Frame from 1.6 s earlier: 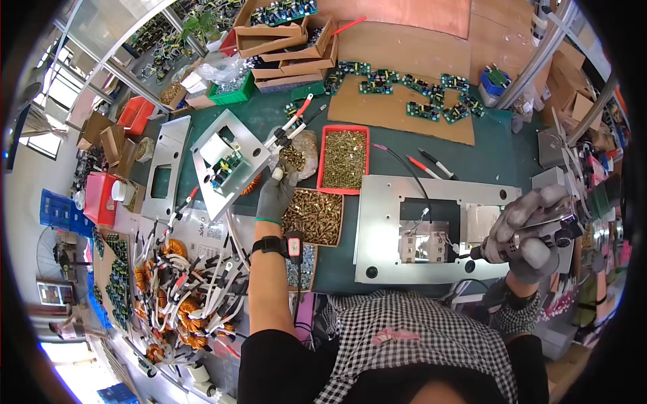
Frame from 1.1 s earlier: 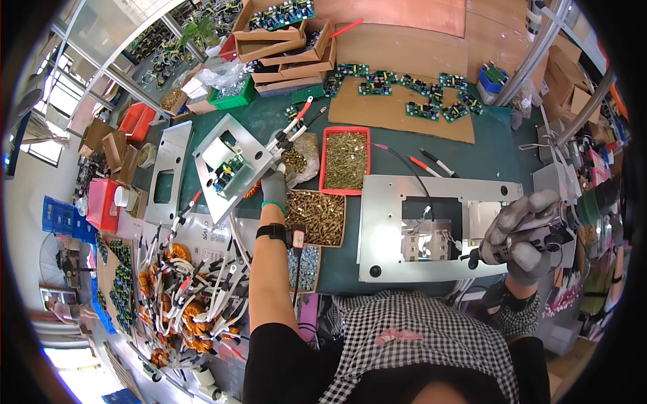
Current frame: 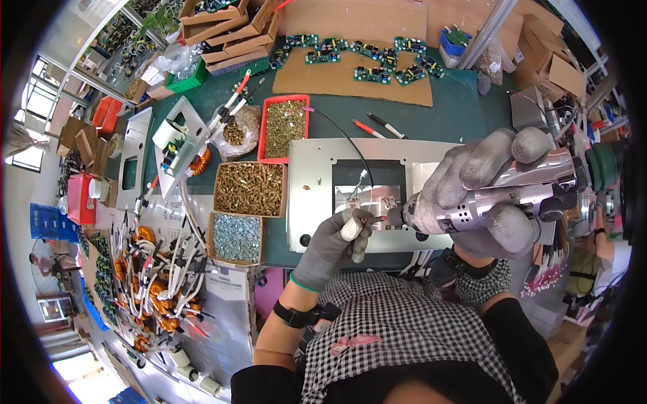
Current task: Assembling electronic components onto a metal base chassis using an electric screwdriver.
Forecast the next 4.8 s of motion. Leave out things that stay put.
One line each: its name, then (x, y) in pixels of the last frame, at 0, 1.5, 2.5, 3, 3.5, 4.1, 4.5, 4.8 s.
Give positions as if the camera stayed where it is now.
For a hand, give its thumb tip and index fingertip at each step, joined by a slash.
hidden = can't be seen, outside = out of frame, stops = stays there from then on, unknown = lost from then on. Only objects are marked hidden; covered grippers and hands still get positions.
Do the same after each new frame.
electric screwdriver: (505, 197) (524, 181) (487, 121) (478, 122) (464, 126) (455, 120) (454, 120) (447, 126)
small brass screw: (378, 219) (442, 215) (422, 144) (415, 145) (410, 151) hidden hidden hidden
left hand: (358, 223)/(367, 219) (338, 238)/(330, 235) (361, 252)/(357, 241) (369, 246)/(358, 237) (366, 246)/(357, 241) (363, 247)/(359, 246) (367, 247)/(362, 246) (360, 245)/(360, 240)
right hand: (497, 230)/(530, 131) (518, 201)/(523, 140) (446, 126)/(462, 91) (436, 131)/(449, 94) (421, 133)/(433, 104) (418, 132)/(422, 103) (418, 131)/(425, 99) (411, 135)/(418, 106)

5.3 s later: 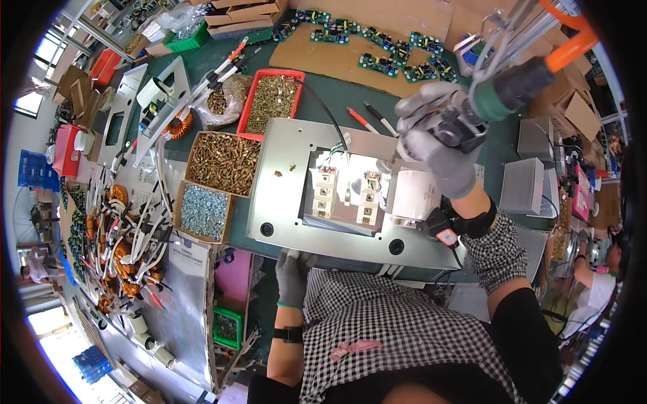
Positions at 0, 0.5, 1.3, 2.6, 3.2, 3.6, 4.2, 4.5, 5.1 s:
electric screwdriver: (460, 123) (509, 215) (419, 276) (333, 211) (320, 218) (428, 216) (437, 256) (404, 277) (292, 389)
metal chassis plate with components: (359, 194) (359, 194) (359, 194) (352, 189) (342, 197) (319, 214) stops
small brass screw: (292, 168) (304, 192) (327, 239) hidden hidden hidden hidden hidden hidden
small brass screw: (278, 174) (278, 174) (278, 174) (278, 174) (278, 174) (278, 174) (278, 252) (280, 289) (285, 351)
left hand: (296, 248)/(298, 240) (290, 163)/(293, 153) (311, 236)/(335, 227) (330, 230)/(323, 206) (326, 236)/(324, 215) (257, 252)/(257, 243) (287, 194)/(288, 178) (308, 241)/(306, 226) (278, 346)/(290, 331)
right hand: (416, 134)/(427, 89) (499, 231)/(529, 136) (393, 298)/(405, 213) (295, 226)/(287, 189) (280, 237)/(270, 209) (355, 234)/(366, 158) (408, 269)/(412, 215) (383, 291)/(375, 237) (278, 403)/(255, 367)

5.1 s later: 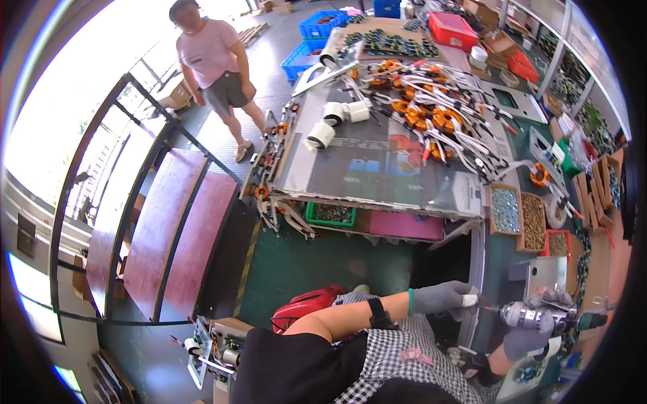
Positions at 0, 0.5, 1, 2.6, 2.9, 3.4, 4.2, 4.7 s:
electric screwdriver: (541, 319) (532, 291) (535, 295) (541, 286) (543, 288) (541, 304) hidden (591, 294)
metal chassis plate with components: (541, 288) (541, 288) (541, 288) (541, 288) (541, 288) (541, 288) (541, 288) (541, 314)
small brass screw: (480, 306) (463, 286) (471, 287) (485, 289) (484, 290) (483, 292) (575, 308) hidden
left hand: (477, 299)/(479, 304) (453, 280)/(460, 284) (464, 284)/(467, 284) (404, 258)/(402, 264) (156, 220)/(157, 215) (394, 279)/(399, 273) (479, 309)/(479, 313) (493, 301)/(489, 306)
right hand: (549, 313)/(562, 292) (544, 288)/(560, 265) (544, 292)/(558, 269) (552, 277)/(548, 273) (550, 268)/(553, 261) (552, 299)/(562, 290) unknown

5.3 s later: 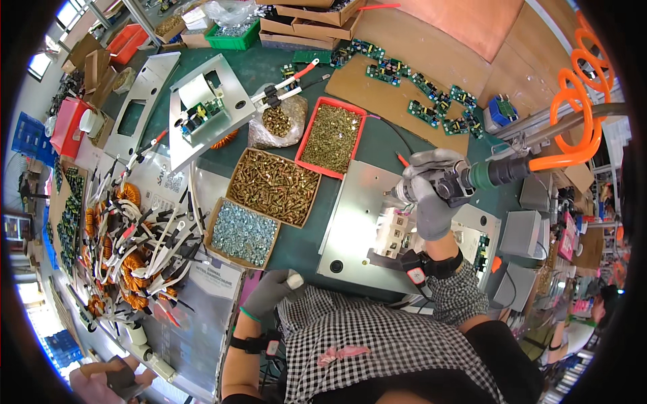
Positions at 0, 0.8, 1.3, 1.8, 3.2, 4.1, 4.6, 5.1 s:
electric screwdriver: (447, 182) (492, 243) (488, 285) (515, 303) (528, 300) (483, 285) (478, 291) (478, 286)
metal chassis plate with components: (406, 234) (406, 234) (406, 234) (406, 234) (406, 234) (406, 234) (415, 238) (418, 241)
left hand: (299, 278)/(300, 286) (275, 172)/(274, 167) (276, 128)/(276, 124) (296, 163)/(305, 162) (415, 279)/(418, 267) (400, 282)/(412, 272) stops
right hand: (413, 175)/(434, 153) (443, 242)/(477, 206) (448, 290)/(481, 260) (480, 303)/(511, 275) (494, 308)/(526, 280) (453, 286)/(468, 271) (447, 290)/(463, 276) (447, 285)/(464, 273)

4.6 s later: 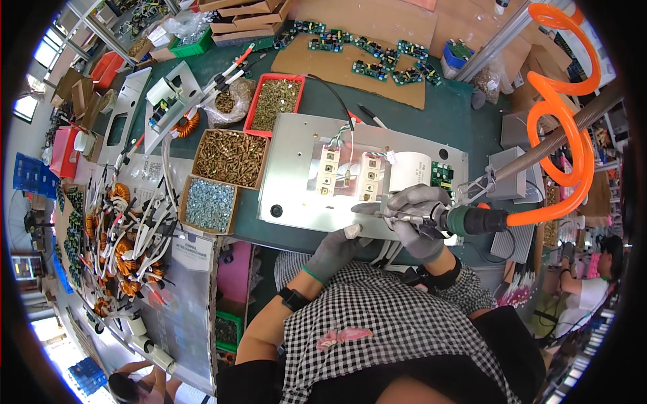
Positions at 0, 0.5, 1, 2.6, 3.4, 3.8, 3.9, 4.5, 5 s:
electric screwdriver: (435, 218) (435, 212) (436, 207) hidden hidden hidden hidden (413, 97) (413, 97)
left hand: (355, 226)/(369, 221) (356, 226)/(367, 217) (356, 226)/(369, 216) (252, 371)/(251, 368) (206, 372)/(198, 376) (209, 373)/(199, 377) (210, 373)/(200, 376) (154, 328)/(154, 317) (311, 251)/(320, 241)
right hand: (397, 222)/(406, 199) (396, 217)/(408, 196) (398, 213)/(409, 184) (402, 73)/(401, 61) (162, 327)/(158, 316) (204, 376)/(195, 368) (211, 365)/(201, 354) (288, 331)/(286, 314) (428, 255)/(430, 243)

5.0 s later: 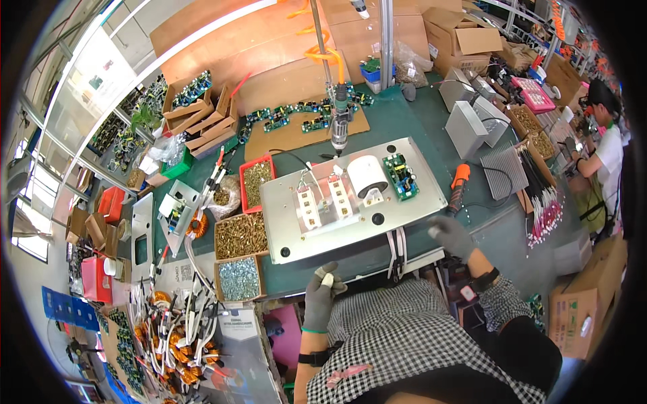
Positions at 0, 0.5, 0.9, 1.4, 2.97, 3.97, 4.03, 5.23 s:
metal chassis plate with components: (352, 199) (350, 200) (346, 200) (334, 232) hidden hidden hidden hidden
left hand: (329, 276)/(334, 266) (337, 253)/(351, 244) (359, 230)/(367, 222) (367, 274)/(361, 259) unknown
right hand: (430, 232)/(429, 223) (446, 179)/(449, 175) (427, 168)/(428, 169) (434, 176)/(430, 182) unknown

